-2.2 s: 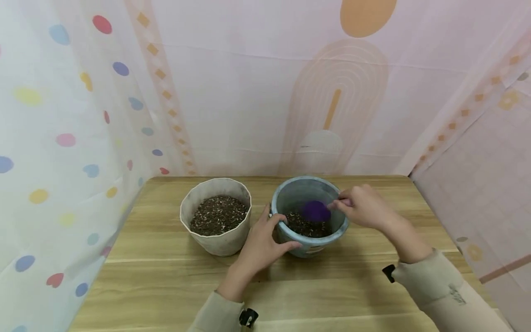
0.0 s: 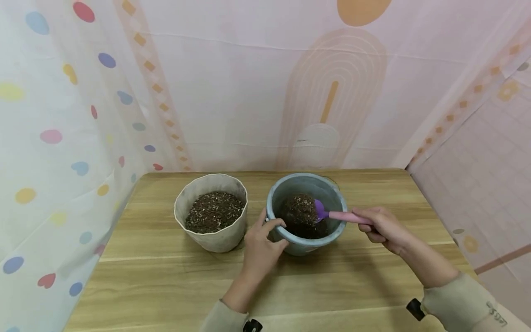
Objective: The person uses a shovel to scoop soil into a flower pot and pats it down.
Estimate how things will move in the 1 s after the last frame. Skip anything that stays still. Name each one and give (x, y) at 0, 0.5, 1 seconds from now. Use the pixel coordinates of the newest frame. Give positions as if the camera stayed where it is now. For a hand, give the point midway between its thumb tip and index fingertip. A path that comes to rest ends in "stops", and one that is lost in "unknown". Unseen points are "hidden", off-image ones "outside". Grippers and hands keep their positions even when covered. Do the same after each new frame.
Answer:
purple shovel with pink handle: (329, 215) (330, 211) (321, 201)
left hand: (274, 232) (259, 230) (196, 224)
right hand: (328, 211) (328, 206) (322, 197)

